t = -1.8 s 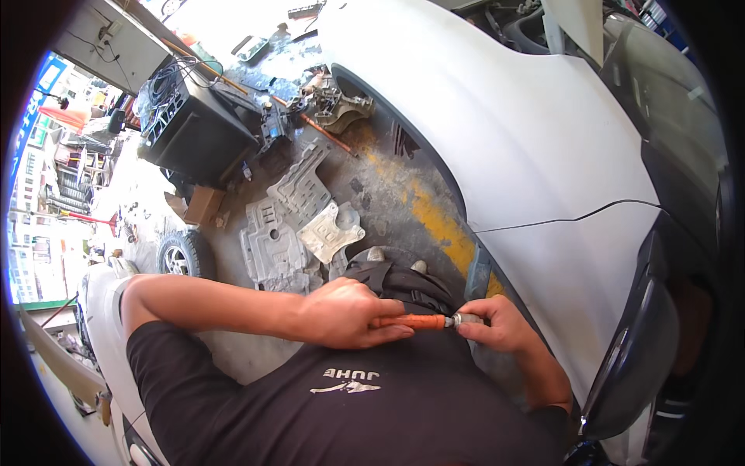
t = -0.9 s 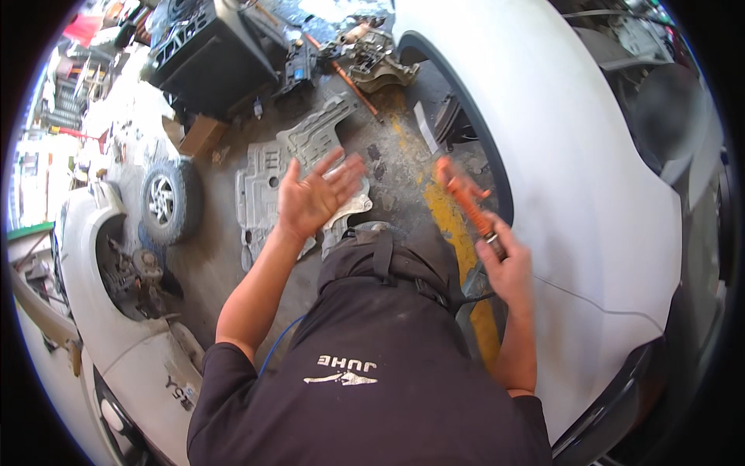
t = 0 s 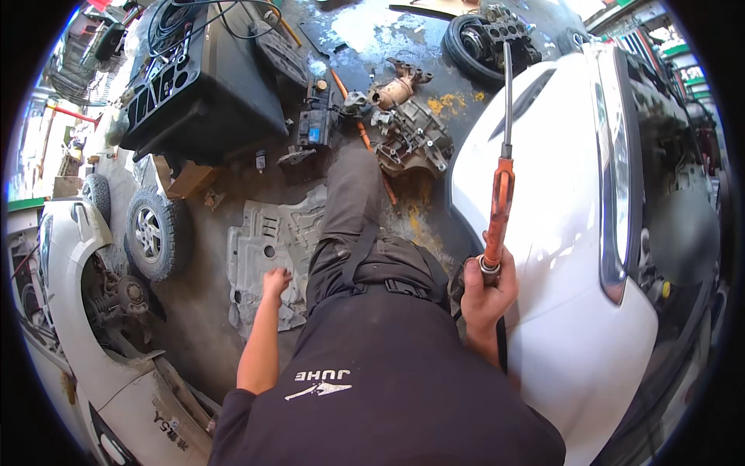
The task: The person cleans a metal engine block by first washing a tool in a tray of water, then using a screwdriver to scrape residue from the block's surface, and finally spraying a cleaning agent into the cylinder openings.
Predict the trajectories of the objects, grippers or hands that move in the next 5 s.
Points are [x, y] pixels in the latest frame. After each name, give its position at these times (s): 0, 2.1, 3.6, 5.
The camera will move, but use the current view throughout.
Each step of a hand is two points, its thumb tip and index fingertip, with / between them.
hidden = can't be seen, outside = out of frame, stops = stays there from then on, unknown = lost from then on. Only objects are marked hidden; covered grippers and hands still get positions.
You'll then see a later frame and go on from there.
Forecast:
orange air blow gun: [502, 198] hidden outside outside
blue air hose: [502, 344] hidden outside outside
left hand: [284, 269]/[287, 268] outside outside outside

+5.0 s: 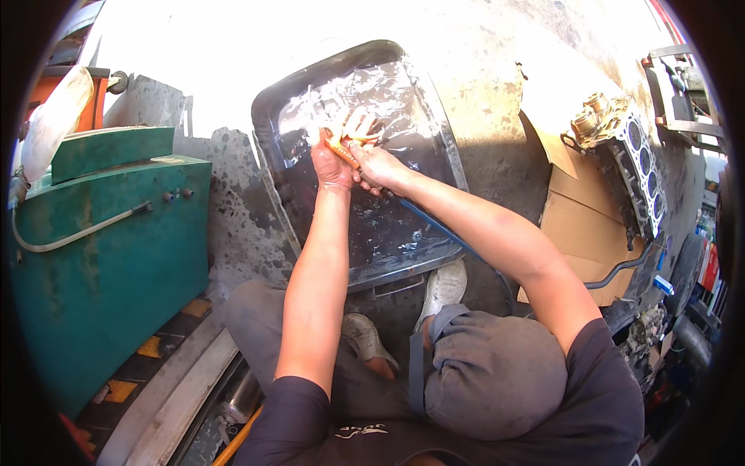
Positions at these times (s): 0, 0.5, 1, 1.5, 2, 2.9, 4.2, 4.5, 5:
orange air blow gun: [338, 148] [352, 148] [368, 148] [368, 148] [368, 148] [368, 148] [450, 52] [619, 117] [638, 192]
blue air hose: [436, 225] [431, 216] [426, 207] [426, 207] [426, 207] [426, 207] hidden hidden hidden
left hand: [314, 122]/[344, 112] [320, 140]/[340, 127] [317, 144]/[341, 133] [286, 151]/[304, 134] [292, 166]/[320, 145] [282, 133]/[315, 118] [341, 58]/[353, 52] [432, 55]/[447, 58] outside
right hand: [355, 146]/[364, 172] [341, 168]/[350, 139] [355, 142]/[349, 118] [320, 173]/[316, 165] [332, 166]/[335, 162] [305, 165]/[315, 139] [447, 85]/[452, 67] [593, 121]/[584, 121] [630, 197]/[599, 191]

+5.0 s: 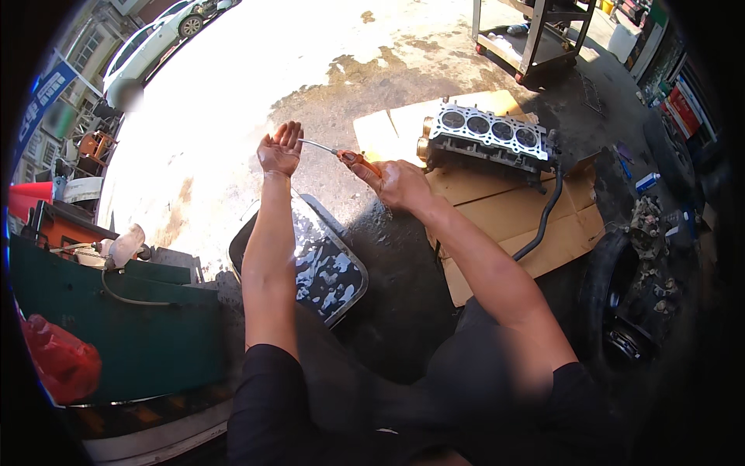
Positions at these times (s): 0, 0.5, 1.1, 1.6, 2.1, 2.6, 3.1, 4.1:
orange air blow gun: [359, 164] [392, 156] [377, 169] [359, 163] [347, 169] [341, 175] [352, 166] [374, 176]
blue air hose: hidden [468, 248] [445, 251] [416, 251] [395, 257] [392, 259] [427, 247] hidden
black washing tray: [309, 262] [309, 262] [293, 263] [273, 248] [249, 236] [237, 230] stops
left hand: [272, 133]/[291, 123] [303, 115]/[300, 127] [368, 289]/[372, 271] [334, 277]/[339, 253] [293, 264]/[298, 234] [275, 251]/[280, 227] [297, 153]/[292, 143] [340, 163]/[339, 166]
right hand: [354, 172]/[378, 184] [387, 164]/[403, 185] [373, 171]/[384, 190] [357, 160]/[357, 178] [344, 163]/[351, 174] [341, 171]/[347, 180] [345, 180]/[353, 180] [372, 179]/[389, 188]

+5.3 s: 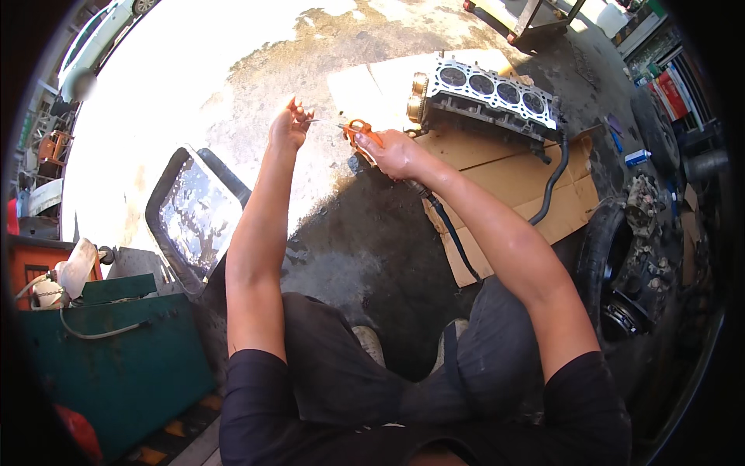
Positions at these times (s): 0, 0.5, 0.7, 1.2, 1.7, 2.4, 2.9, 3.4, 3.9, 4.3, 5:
orange air blow gun: [361, 134] [349, 137] [347, 142] [351, 143] [336, 148] [366, 105] [314, 131] [368, 166] [360, 139] [354, 132] [342, 130]
blue air hose: [455, 240] [457, 243] [461, 239] [461, 238] [453, 242] [442, 247] [392, 228] [347, 290] [348, 293] [351, 292] [355, 295]
left hand: [289, 100]/[295, 100] [287, 104]/[274, 120] [284, 107]/[274, 119] [282, 106]/[272, 121] [292, 104]/[281, 116] [287, 105]/[293, 108] [345, 129]/[336, 133] [369, 185]/[362, 182] [355, 163]/[355, 156] [350, 155]/[345, 151] [345, 155]/[339, 152]
right hand: [355, 134]/[373, 161] [343, 143]/[362, 164] [341, 147]/[366, 168] [348, 135]/[372, 159] [336, 143]/[358, 160] [359, 110]/[370, 134] [311, 148]/[311, 112] [349, 43]/[351, 52] [367, 34]/[376, 45] [361, 54]/[348, 60] [383, 92]/[358, 78]

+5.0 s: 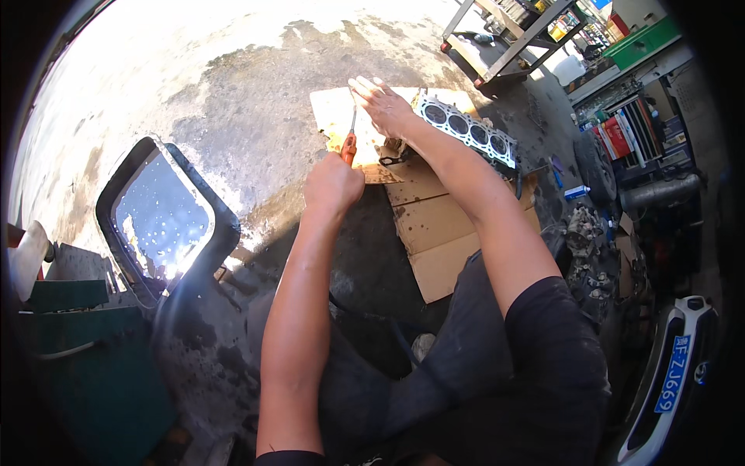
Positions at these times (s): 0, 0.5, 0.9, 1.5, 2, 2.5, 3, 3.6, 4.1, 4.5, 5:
orange air blow gun: [348, 149] [395, 171] [394, 171] [389, 190] [361, 158] [361, 160] [344, 142] [361, 144] [324, 136] [368, 165] [381, 270]
blue air hose: [349, 310] [347, 311] [346, 311] [344, 312] [345, 300] [346, 290] [347, 282] [351, 286] [413, 272] [463, 259] hidden
left hand: [350, 173]/[339, 170] [387, 192]/[381, 189] [384, 192]/[377, 187] [392, 220]/[384, 214] [355, 180]/[352, 177] [359, 183]/[359, 187] [357, 162]/[351, 162] [370, 162]/[364, 164] [336, 127]/[323, 129] [343, 117]/[327, 95] [249, 115]/[263, 120]
right hand: [376, 119]/[354, 101] [389, 106]/[372, 89] [381, 107]/[368, 93] [401, 74]/[390, 89] [405, 84]/[386, 78] [350, 104]/[348, 116] [364, 73]/[375, 89] [364, 72]/[378, 84] [343, 177]/[335, 132] [379, 194]/[370, 164] [399, 281]/[398, 268]

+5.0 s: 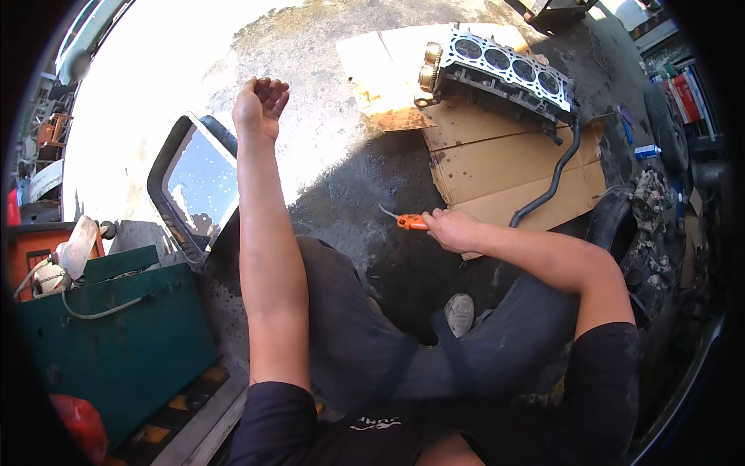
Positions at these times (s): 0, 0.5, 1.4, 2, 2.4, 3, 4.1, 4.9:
orange air blow gun: [412, 221] [336, 233] [305, 208] [356, 220] [384, 197] [414, 163] [311, 156] [463, 32]
blue air hose: hidden hidden [472, 262] hidden hidden hidden [447, 262] [511, 178]
left hand: [251, 83]/[265, 84] [443, 113]/[434, 110] [392, 109]/[389, 105] [433, 130]/[433, 125] [439, 138]/[440, 134] [477, 167]/[480, 160] [432, 137]/[435, 129] [427, 113]/[422, 112]
right hand: [431, 234]/[431, 220] [356, 245]/[352, 237] [329, 205]/[331, 201] [374, 194]/[385, 198] [397, 208]/[404, 203] [426, 174]/[434, 165] [316, 164]/[326, 153] [470, 43]/[469, 40]

